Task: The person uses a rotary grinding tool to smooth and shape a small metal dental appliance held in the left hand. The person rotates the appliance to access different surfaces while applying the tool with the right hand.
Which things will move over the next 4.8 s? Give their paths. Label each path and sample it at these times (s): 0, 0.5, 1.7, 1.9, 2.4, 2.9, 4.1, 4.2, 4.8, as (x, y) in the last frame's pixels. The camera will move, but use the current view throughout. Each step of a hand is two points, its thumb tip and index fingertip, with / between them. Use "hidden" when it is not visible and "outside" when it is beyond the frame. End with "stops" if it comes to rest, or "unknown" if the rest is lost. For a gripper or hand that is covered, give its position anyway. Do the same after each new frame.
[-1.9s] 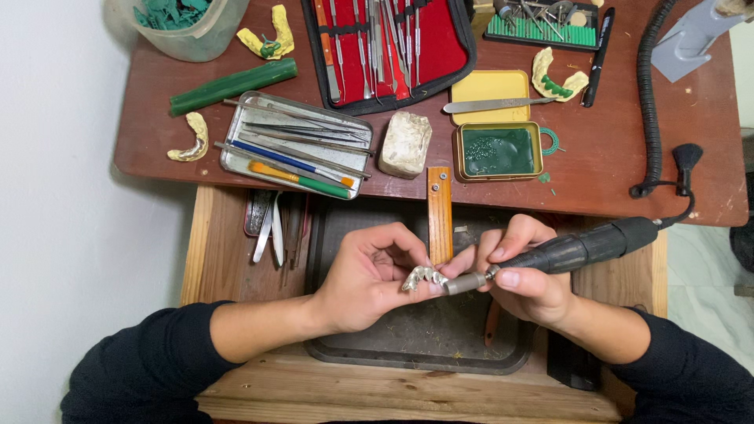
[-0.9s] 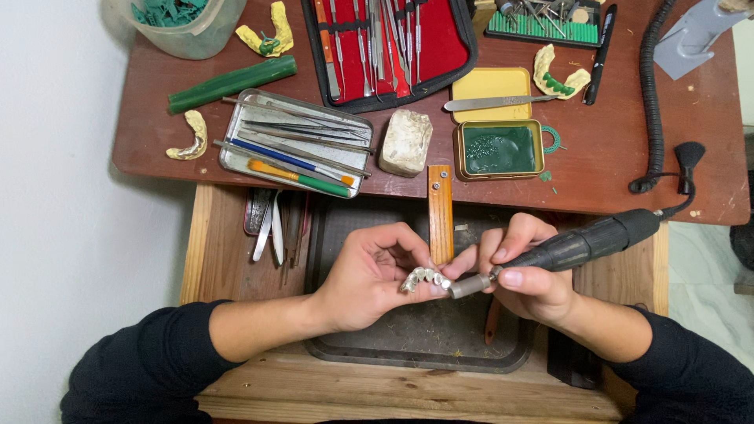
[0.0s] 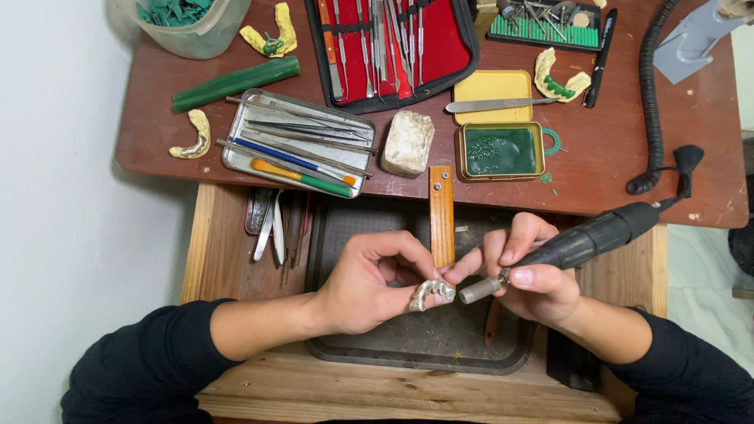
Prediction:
left hand: (447, 297)/(435, 277) (449, 300)/(439, 280) (448, 302)/(438, 280) (447, 302)/(439, 280) (448, 308)/(441, 282) (448, 306)/(442, 283) stops
right hand: (516, 283)/(508, 268) (509, 289)/(504, 271) (512, 286)/(508, 271) (518, 286)/(511, 269) (503, 289)/(501, 272) stops

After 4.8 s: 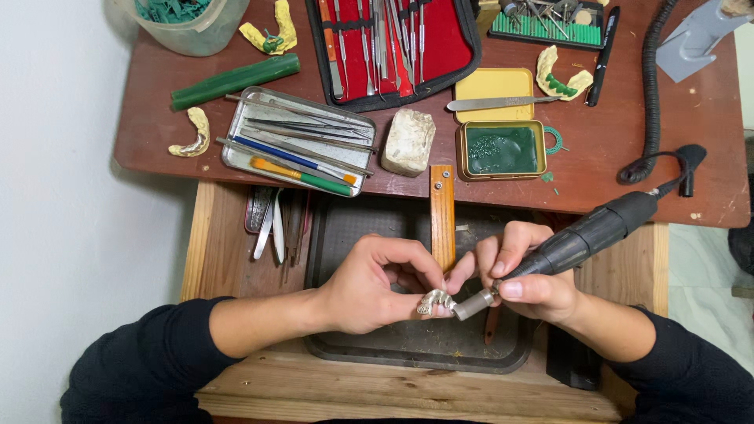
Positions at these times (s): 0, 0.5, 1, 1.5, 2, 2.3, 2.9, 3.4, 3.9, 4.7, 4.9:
left hand: (449, 311)/(445, 287) (449, 309)/(443, 286) (451, 309)/(444, 286) (449, 308)/(444, 285) (449, 307)/(442, 287) (449, 308)/(443, 285) (450, 306)/(443, 282) (451, 311)/(444, 285) (449, 309)/(443, 286) (448, 289)/(435, 291) (448, 291)/(435, 293)

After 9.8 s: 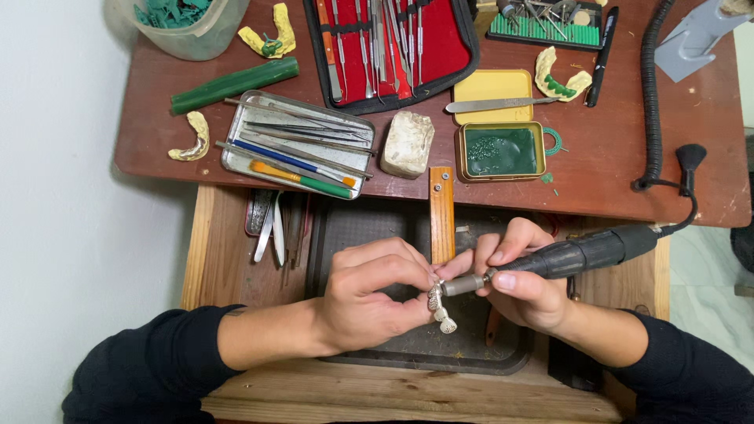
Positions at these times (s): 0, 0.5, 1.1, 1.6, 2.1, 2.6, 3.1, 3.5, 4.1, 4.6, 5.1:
black rotary grinding tool: (565, 257) (570, 253) (569, 256) (575, 255) (572, 255) (575, 247) (575, 250) (574, 246) (559, 244) (558, 242) (550, 246)
left hand: (450, 291)/(432, 289) (450, 295)/(432, 291) (451, 300)/(436, 299) (447, 294)/(436, 295) (447, 293)/(437, 294) (445, 294)/(438, 297) (446, 299)/(439, 299) (448, 298)/(440, 297) (454, 301)/(441, 292) (452, 303)/(440, 300) (451, 299)/(443, 303)
right hand: (499, 279)/(501, 265) (509, 274)/(508, 263) (501, 276)/(504, 262) (504, 283)/(508, 269) (501, 280)/(505, 266) (514, 273)/(512, 260) (510, 281)/(510, 267) (514, 280)/(512, 269) (506, 287)/(497, 271) (512, 287)/(501, 275) (500, 292)/(492, 277)

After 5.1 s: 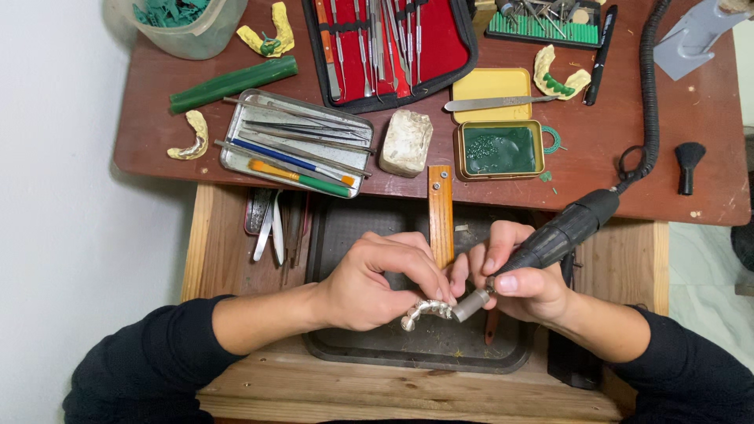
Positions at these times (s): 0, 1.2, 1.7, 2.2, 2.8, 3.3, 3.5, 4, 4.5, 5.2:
silver metal dental appliance: (425, 309) (427, 326) (427, 328) (422, 285) (423, 286) (422, 286) (424, 286) (427, 294) (428, 290) (430, 301)
black rotary grinding tool: (548, 244) (546, 243) (546, 246) (564, 241) (558, 242) (559, 240) (560, 243) stops
left hand: (449, 297)/(441, 301) (452, 301)/(443, 329) (450, 304)/(443, 331) (451, 305)/(440, 279) (447, 308)/(439, 279) (445, 309)/(438, 279) (445, 311)/(438, 281) (448, 317)/(441, 284) stops
right hand: (498, 289)/(491, 276) (504, 296)/(491, 284) (502, 304)/(492, 289) (514, 283)/(505, 267) (504, 284)/(499, 264) (507, 281)/(501, 265) (511, 287)/(503, 268) (506, 289)/(499, 273) (504, 295)/(497, 275) (505, 297)/(499, 276)

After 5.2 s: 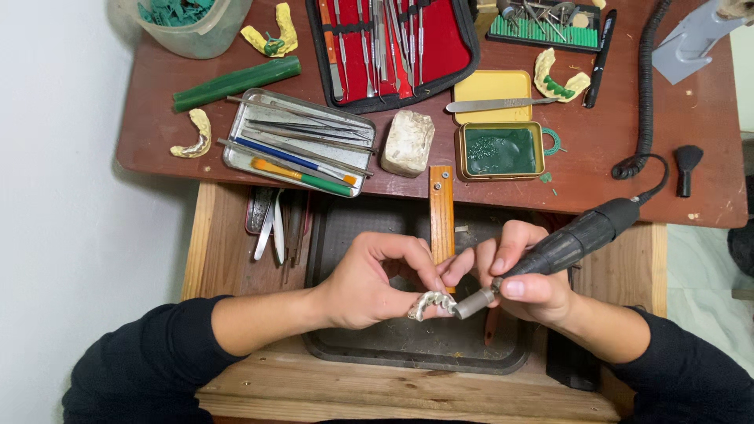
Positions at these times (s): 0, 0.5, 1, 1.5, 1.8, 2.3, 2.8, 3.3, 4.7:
silver metal dental appliance: (431, 299) (430, 286) (429, 270) (432, 280) (457, 271) (453, 258) (448, 266) (446, 265) (446, 279)
black rotary grinding tool: (561, 247) (570, 239) (589, 245) (568, 253) (583, 253) (576, 259) (587, 252) (580, 243) (567, 235)
left hand: (451, 312)/(440, 286) (454, 306)/(444, 279) (445, 273)/(437, 257) (442, 270)/(442, 274) (442, 267)/(451, 272) (447, 275)/(440, 246) (449, 287)/(446, 248) (450, 292)/(441, 246) (451, 303)/(443, 267)
right hand: (507, 295)/(501, 275) (518, 274)/(510, 259) (519, 278)/(515, 257) (507, 296)/(498, 274) (519, 286)/(511, 264) (512, 290)/(510, 268) (517, 275)/(516, 254) (514, 266)/(511, 248) (504, 269)/(502, 254)

